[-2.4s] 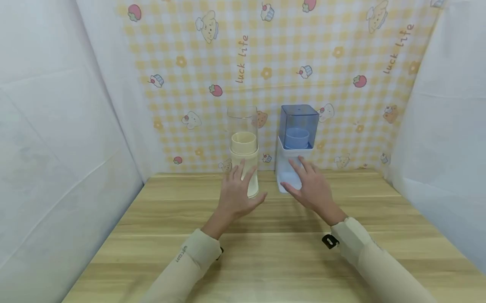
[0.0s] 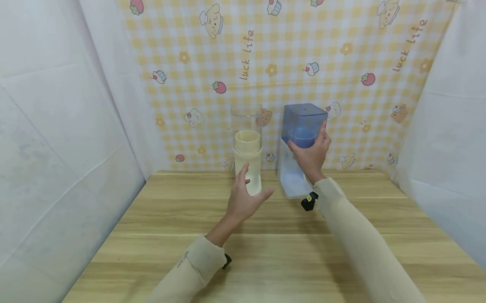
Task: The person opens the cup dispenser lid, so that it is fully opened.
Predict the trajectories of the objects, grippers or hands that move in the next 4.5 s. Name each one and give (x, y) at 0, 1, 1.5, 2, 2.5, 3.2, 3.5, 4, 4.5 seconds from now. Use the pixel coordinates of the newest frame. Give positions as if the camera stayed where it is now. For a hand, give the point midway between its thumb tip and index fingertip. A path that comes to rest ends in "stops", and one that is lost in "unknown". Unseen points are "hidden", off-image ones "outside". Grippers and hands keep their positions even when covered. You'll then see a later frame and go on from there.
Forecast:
translucent blue square dispenser lid: (305, 126) (296, 149) (294, 174) (300, 193) stops
pale blue cup dispenser base: (297, 164) (292, 191) (289, 221) (291, 240) stops
left hand: (257, 176) (257, 184) (256, 196) (266, 211) (271, 217) (276, 220) stops
right hand: (306, 130) (309, 158) (313, 181) (317, 203) (318, 203) (313, 191) (312, 192) (313, 192) (317, 194)

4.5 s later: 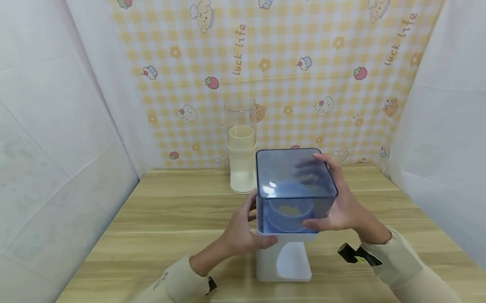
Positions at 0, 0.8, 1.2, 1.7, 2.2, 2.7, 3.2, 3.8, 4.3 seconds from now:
translucent blue square dispenser lid: (295, 189) (331, 167) (363, 171) (379, 187) (379, 200) (374, 213) (349, 224) (336, 236) (332, 236)
pale blue cup dispenser base: (286, 237) (287, 236) (285, 232) (282, 230) (277, 229) (273, 226) (268, 223) (263, 220) (265, 218)
left hand: (269, 214) (267, 212) (265, 212) (263, 210) (257, 208) (251, 203) (241, 192) (234, 188) (246, 195)
right hand: (309, 187) (348, 163) (385, 166) (401, 184) (402, 197) (396, 205) (366, 225) (351, 236) (348, 237)

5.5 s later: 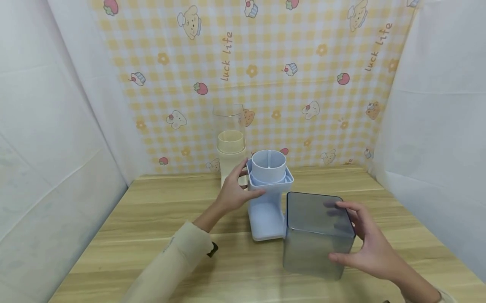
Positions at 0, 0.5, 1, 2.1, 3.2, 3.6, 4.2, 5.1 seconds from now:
translucent blue square dispenser lid: (317, 234) (310, 234) (305, 235) (302, 226) (294, 206) (291, 203) (290, 199) (285, 193)
pale blue cup dispenser base: (268, 193) (273, 180) (275, 168) (276, 163) (277, 160) stops
left hand: (254, 173) (260, 161) (263, 149) (263, 147) (265, 146) (258, 152) (257, 176) (247, 187)
right hand: (333, 231) (323, 229) (316, 231) (312, 222) (303, 202) (300, 198) (298, 192) (295, 187)

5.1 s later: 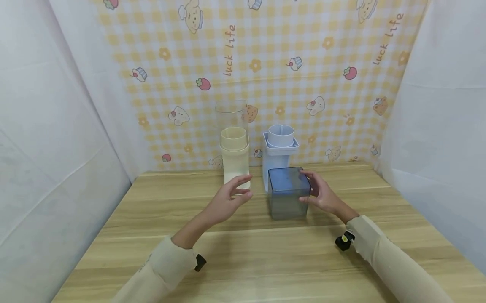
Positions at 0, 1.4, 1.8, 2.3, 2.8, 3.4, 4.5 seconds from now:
cream cup dispenser base: (235, 160) (235, 160) (235, 160) (235, 160) (235, 160) (233, 162) (223, 168)
left hand: (250, 186) (227, 175) (227, 176) (228, 176) (226, 180) (223, 183) (213, 180)
right hand: (299, 185) (279, 144) (256, 127) (235, 113) (229, 114) (221, 121) (223, 121)

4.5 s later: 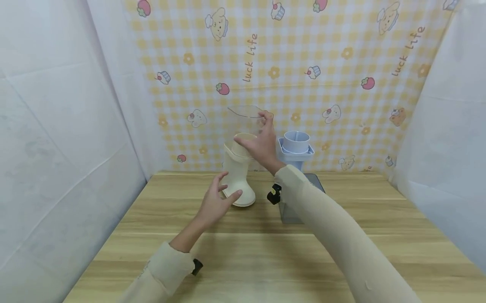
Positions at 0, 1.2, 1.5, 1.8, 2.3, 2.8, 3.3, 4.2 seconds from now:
clear rounded dispenser lid: (245, 128) (274, 172) (284, 189) (290, 201) (296, 203) stops
cream cup dispenser base: (239, 170) (268, 220) (279, 235) (284, 247) stops
left hand: (231, 181) (238, 195) (251, 210) (261, 223) (269, 224) (272, 225) stops
right hand: (243, 125) (286, 173) (297, 189) (307, 200) (314, 196) (307, 202) stops

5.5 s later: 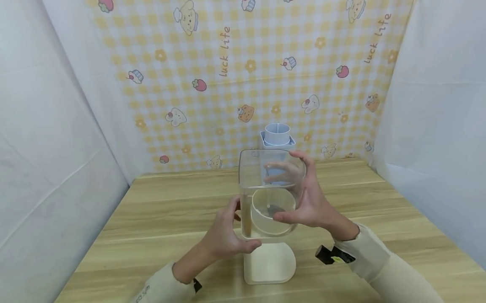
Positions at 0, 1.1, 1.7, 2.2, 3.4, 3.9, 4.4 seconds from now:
clear rounded dispenser lid: (272, 192) (273, 192) (273, 190) (276, 191) (277, 188) (277, 186) (306, 169)
right hand: (279, 182) (286, 188) (282, 178) (284, 182) (286, 176) (288, 178) (323, 160)

